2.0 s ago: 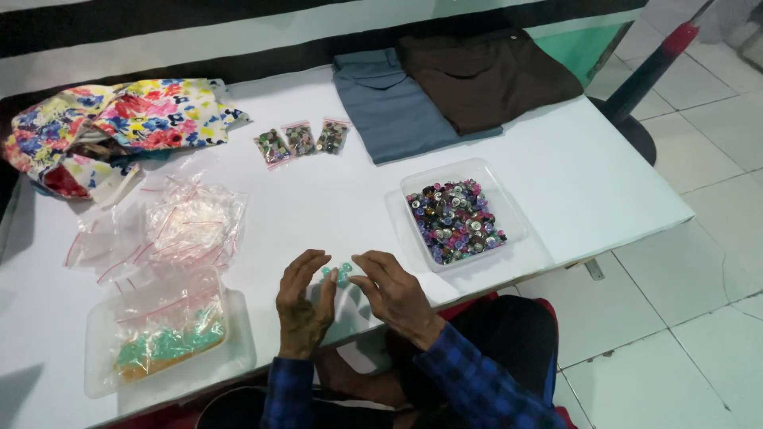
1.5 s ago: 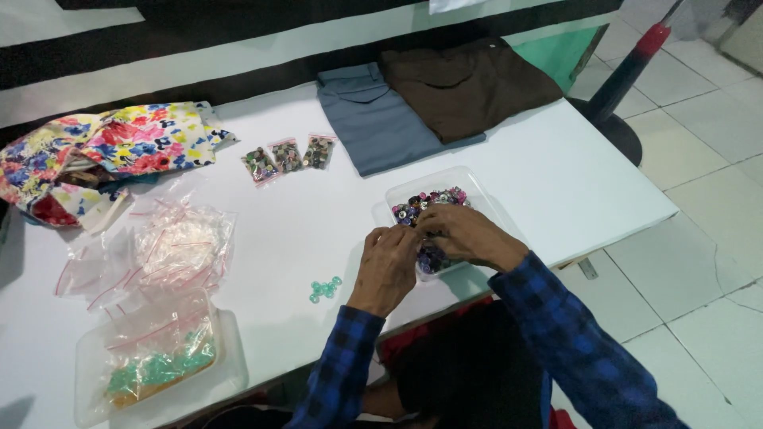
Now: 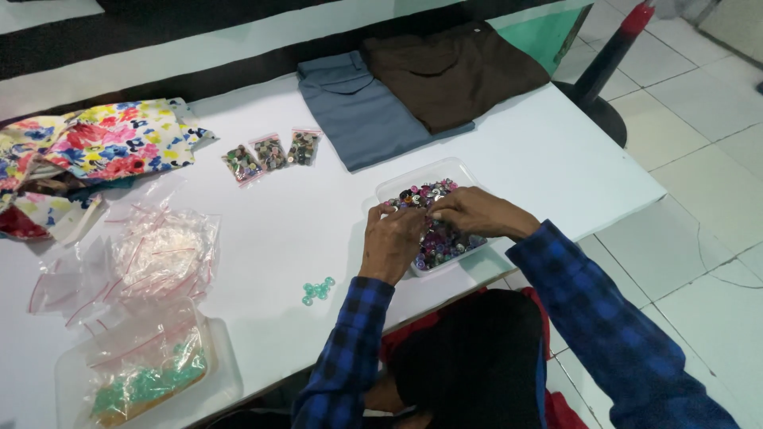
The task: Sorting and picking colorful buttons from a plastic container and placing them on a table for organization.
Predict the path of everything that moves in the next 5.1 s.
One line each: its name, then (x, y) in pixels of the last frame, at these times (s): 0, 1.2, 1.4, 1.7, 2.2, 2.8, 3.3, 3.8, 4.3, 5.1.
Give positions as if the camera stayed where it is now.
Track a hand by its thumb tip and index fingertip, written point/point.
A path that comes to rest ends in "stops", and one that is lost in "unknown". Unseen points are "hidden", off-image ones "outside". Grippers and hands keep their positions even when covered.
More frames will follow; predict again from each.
single mint green button: hidden hidden hidden (392, 234) (306, 303) hidden hidden hidden hidden hidden
left hand: (420, 220)/(427, 212) (424, 226)/(422, 216) (426, 221)/(425, 214) (383, 244)/(376, 238) (308, 309)/(302, 299) (310, 308)/(296, 289) (311, 302)/(301, 283) (250, 302)/(238, 287) (222, 319)/(191, 289) (237, 299)/(217, 283)
right hand: (433, 214)/(424, 219) (470, 214)/(468, 213) (453, 209)/(453, 202) (395, 237)/(395, 232) (320, 305)/(317, 302) (321, 306)/(319, 285) (319, 300)/(309, 281) (286, 292)/(280, 277) (175, 267)/(167, 239) (200, 232)/(199, 226)

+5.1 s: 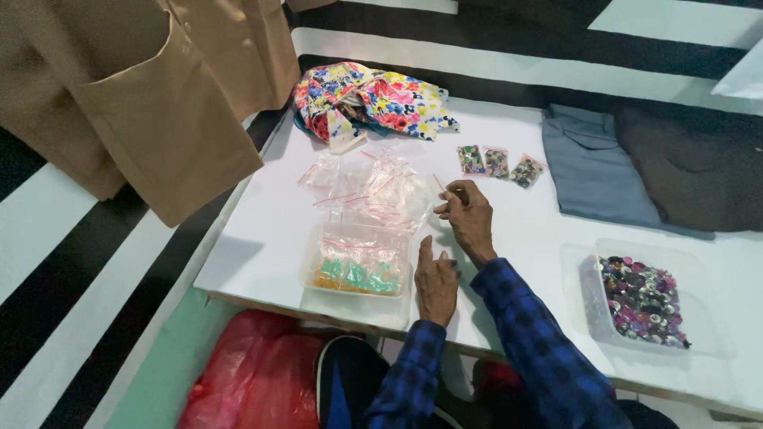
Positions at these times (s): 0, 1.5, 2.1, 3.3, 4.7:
small clear zip bag: (429, 198) (520, 252) (529, 261) (470, 278) (479, 284)
left hand: (443, 255)/(431, 235) (501, 259)/(510, 258) (501, 280)/(531, 275) (467, 279)/(465, 275) (478, 278)/(480, 270)
right hand: (447, 193)/(446, 188) (536, 273)/(518, 255) (537, 291)/(529, 289) (530, 302)/(523, 284) (500, 283)/(495, 273)

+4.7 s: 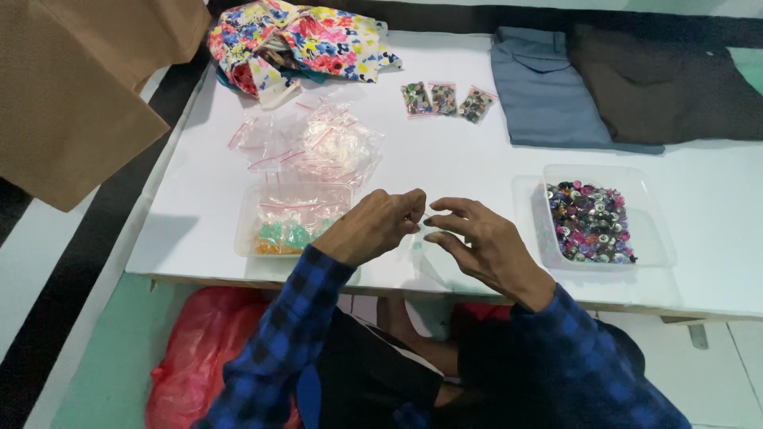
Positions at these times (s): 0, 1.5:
right hand: (432, 230)/(427, 221) (461, 235)/(456, 226)

